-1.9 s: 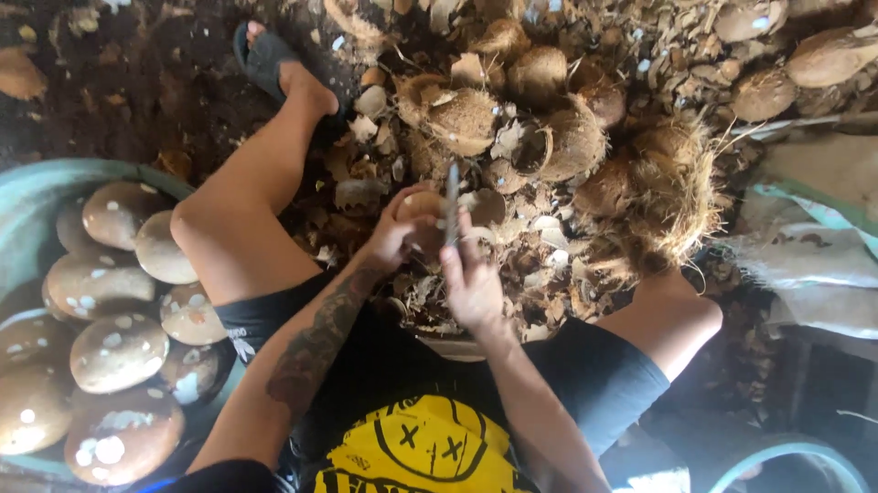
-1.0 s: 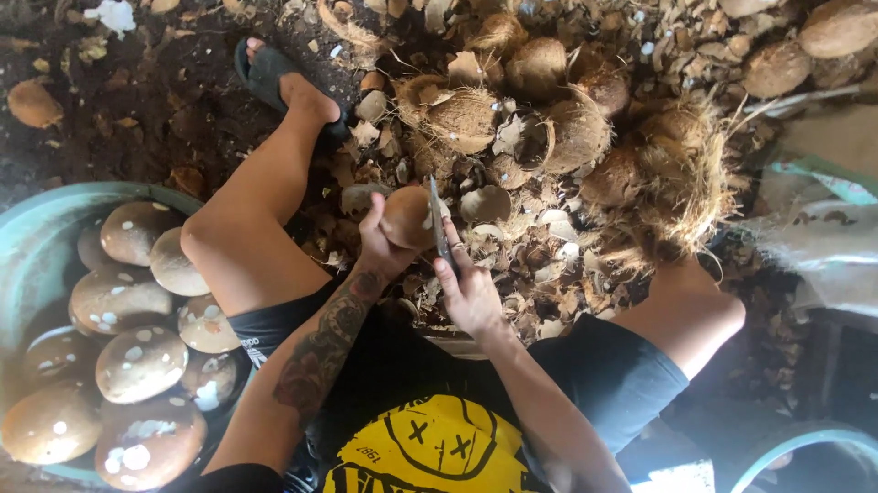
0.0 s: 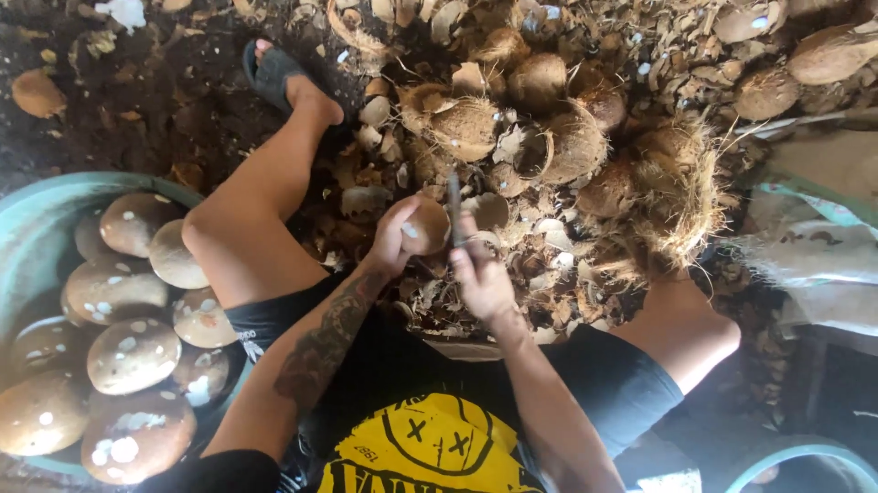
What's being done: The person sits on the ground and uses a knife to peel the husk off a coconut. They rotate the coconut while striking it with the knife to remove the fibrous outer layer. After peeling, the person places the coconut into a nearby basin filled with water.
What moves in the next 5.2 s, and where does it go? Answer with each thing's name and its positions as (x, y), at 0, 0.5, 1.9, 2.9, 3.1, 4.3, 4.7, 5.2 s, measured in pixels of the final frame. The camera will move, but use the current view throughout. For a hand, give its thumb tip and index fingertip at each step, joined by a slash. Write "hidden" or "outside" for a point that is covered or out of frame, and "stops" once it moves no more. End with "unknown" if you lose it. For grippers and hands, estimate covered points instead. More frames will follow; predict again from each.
small smooth brown shelled coconut with white spots: (424, 226) (420, 230) (427, 237) (433, 243) (429, 234) (431, 294) (414, 270) (427, 230)
curved dark knife: (456, 212) (434, 222) (461, 219) (498, 238) (492, 215) (478, 244) (464, 266) (475, 243)
left hand: (415, 203)/(423, 204) (427, 208)/(429, 201) (428, 212)/(444, 212) (414, 221)/(442, 201) (417, 219)/(439, 200) (446, 310)/(474, 252) (437, 276)/(437, 209) (415, 192)/(435, 207)
right hand: (446, 250)/(451, 230) (434, 252)/(442, 235) (460, 238)/(459, 219) (493, 235)/(478, 255) (485, 241)/(489, 218) (494, 287)/(509, 225) (473, 304)/(486, 247) (432, 252)/(452, 232)

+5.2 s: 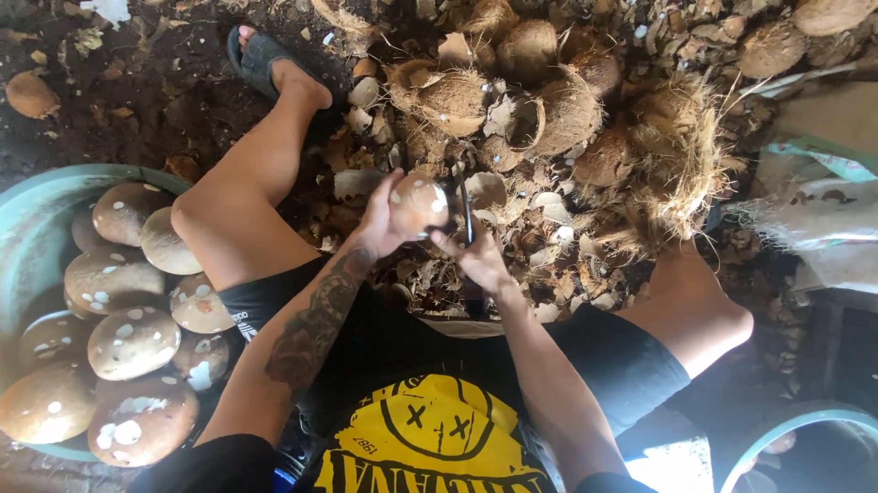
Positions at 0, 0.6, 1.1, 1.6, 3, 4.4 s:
small smooth brown shelled coconut with white spots: (418, 207) (427, 226) (420, 218) (424, 216) (430, 245) (419, 214)
curved dark knife: (466, 216) (471, 206) (441, 210) (468, 216) (494, 199) (464, 230)
left hand: (404, 168)/(426, 183) (425, 190)/(435, 200) (428, 185)/(433, 197) (422, 184)/(427, 194) (444, 252)/(455, 199) (407, 173)/(422, 177)
right hand: (422, 227)/(443, 207) (471, 211)/(460, 218) (438, 243)/(451, 208) (459, 235)/(471, 199) (491, 235)/(494, 194) (465, 253)/(473, 235)

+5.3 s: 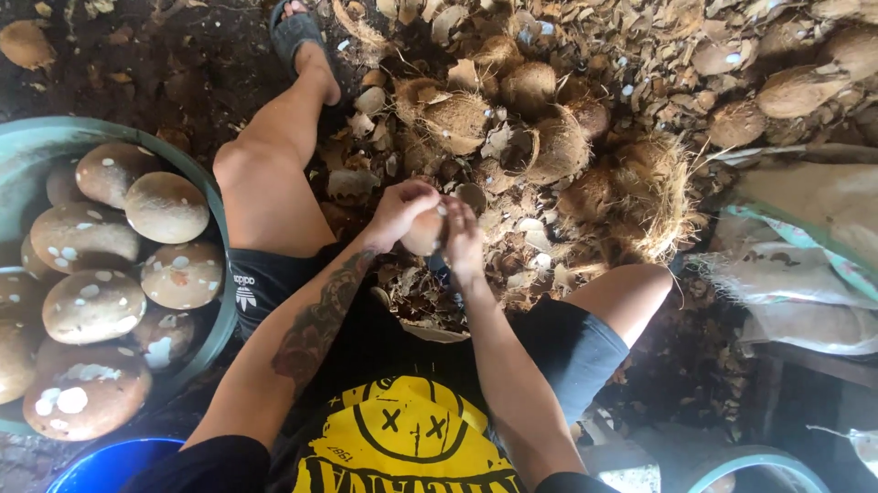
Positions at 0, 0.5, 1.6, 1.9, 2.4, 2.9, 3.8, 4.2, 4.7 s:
small smooth brown shelled coconut with white spots: (423, 227) (433, 225) outside outside outside outside outside hidden hidden
curved dark knife: (442, 268) (442, 268) (442, 268) (442, 268) (442, 268) (442, 268) (442, 268) (442, 268) (437, 238)
left hand: (442, 199)/(442, 196) (437, 190)/(437, 199) (84, 217)/outside (14, 226)/outside (56, 193)/outside (29, 224)/outside (381, 181)/(393, 137) (430, 165)/(435, 138) (390, 124)/(396, 100)
right hand: (448, 201)/(438, 198) (467, 192)/(470, 189) (142, 213)/(112, 175) (140, 230)/(115, 204) (145, 237)/(127, 210) (140, 239)/(108, 207) (593, 174)/(613, 145) (500, 268)/(498, 256) (450, 318)/(451, 284)

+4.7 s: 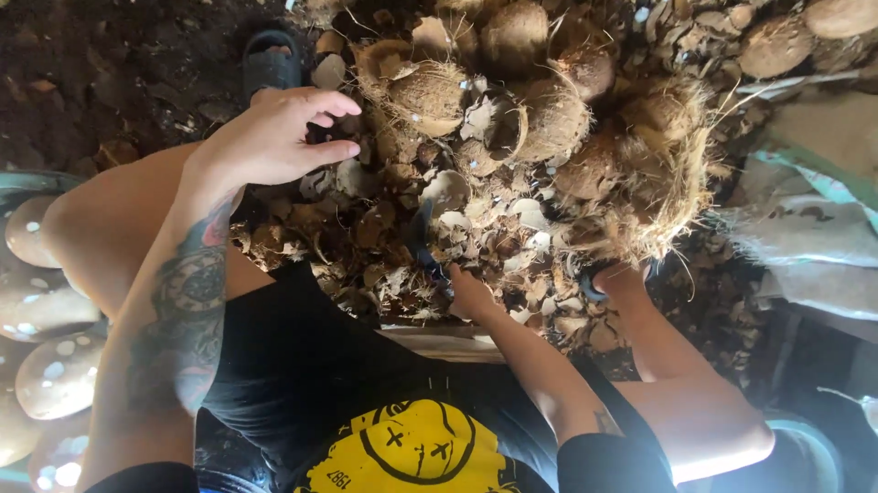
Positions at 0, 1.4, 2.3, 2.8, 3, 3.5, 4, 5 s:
curved dark knife: (427, 249) (556, 247) (653, 252) (768, 188) (816, 170) (764, 214) (556, 327) (457, 340)
round tan fibrous coconut: hidden (482, 205) (482, 205) (475, 202) (476, 200) (462, 222) (403, 250) (395, 240)
left hand: (349, 151)/(355, 113) (324, 196)/(316, 153) (443, 231)/(453, 203) (499, 227)/(454, 187) (496, 222)/(452, 188) (474, 237)/(456, 200) (403, 224)/(414, 209) (344, 205)/(395, 192)
right hand: (453, 308)/(452, 271) (551, 282)/(558, 287) (630, 280)/(635, 299) (714, 269)/(722, 292) (735, 269)/(727, 291) (686, 259)/(686, 282) (471, 304)/(485, 298) (422, 316)/(434, 320)

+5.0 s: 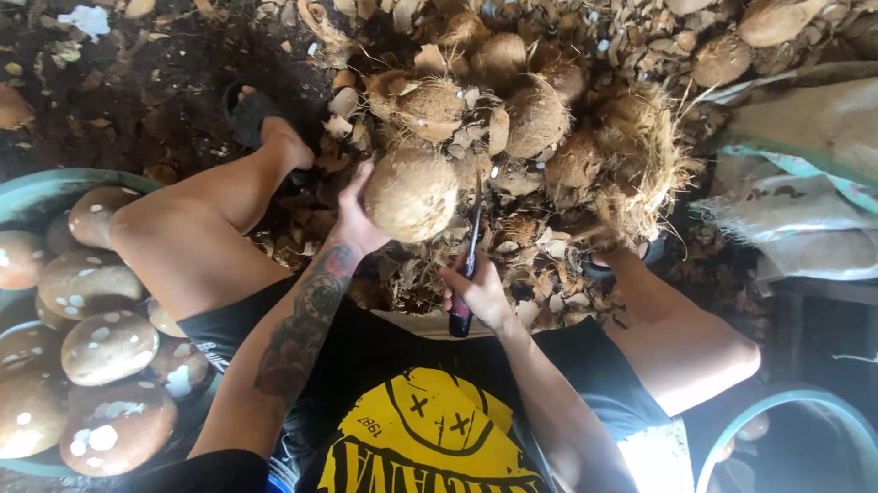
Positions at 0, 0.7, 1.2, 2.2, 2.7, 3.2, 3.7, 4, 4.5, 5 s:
curved dark knife: (472, 249) (456, 258) (542, 234) (469, 269) (451, 246) (458, 252) (497, 262) (482, 238) (470, 242) (465, 242)
round tan fibrous coconut: (410, 193) (405, 201) (416, 217) (404, 199) (405, 202) (404, 198) (409, 209) (409, 196) (411, 204) (408, 197)
left hand: (367, 155)/(408, 154) (388, 168)/(386, 181) (400, 181)/(406, 183) (365, 166)/(397, 163) (373, 175)/(400, 177) (372, 164)/(400, 167) (380, 179)/(406, 183) (377, 165)/(401, 166) (385, 170)/(404, 174) (375, 167)/(401, 169)
right hand: (437, 267)/(448, 271) (453, 275)/(437, 294) (521, 310)/(476, 294) (453, 291)/(453, 300) (447, 290)/(443, 295) (454, 286)/(451, 292) (453, 281)/(449, 278) (464, 289)/(459, 294) (458, 292)/(454, 296) (455, 299)/(449, 296)

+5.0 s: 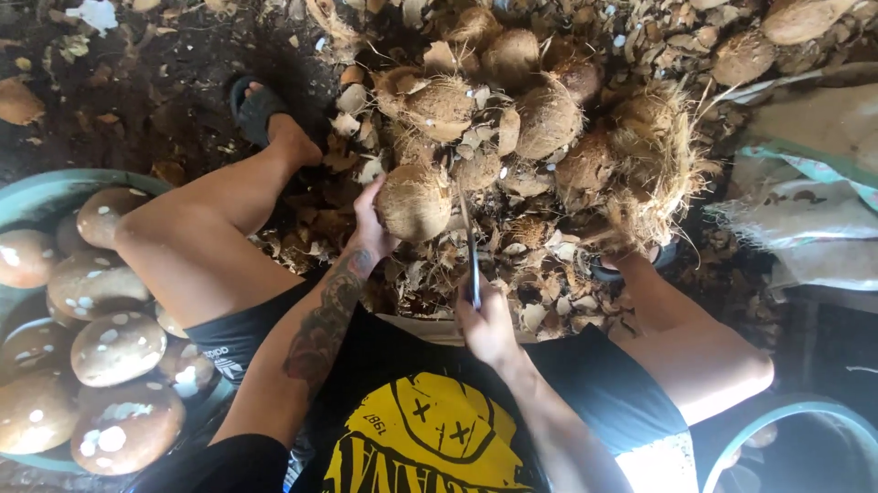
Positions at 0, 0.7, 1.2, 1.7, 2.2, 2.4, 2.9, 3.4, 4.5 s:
curved dark knife: (471, 249) (501, 277) (493, 291) (507, 296) (490, 292) (455, 259) (447, 256) stops
right hand: (459, 307)/(453, 305) (453, 315)/(455, 315) (455, 329)/(464, 310) (457, 327)/(457, 328) (456, 331)/(454, 327) (442, 307)/(443, 297) (445, 309)/(444, 291) (437, 306)/(441, 283) (438, 295)/(440, 286)

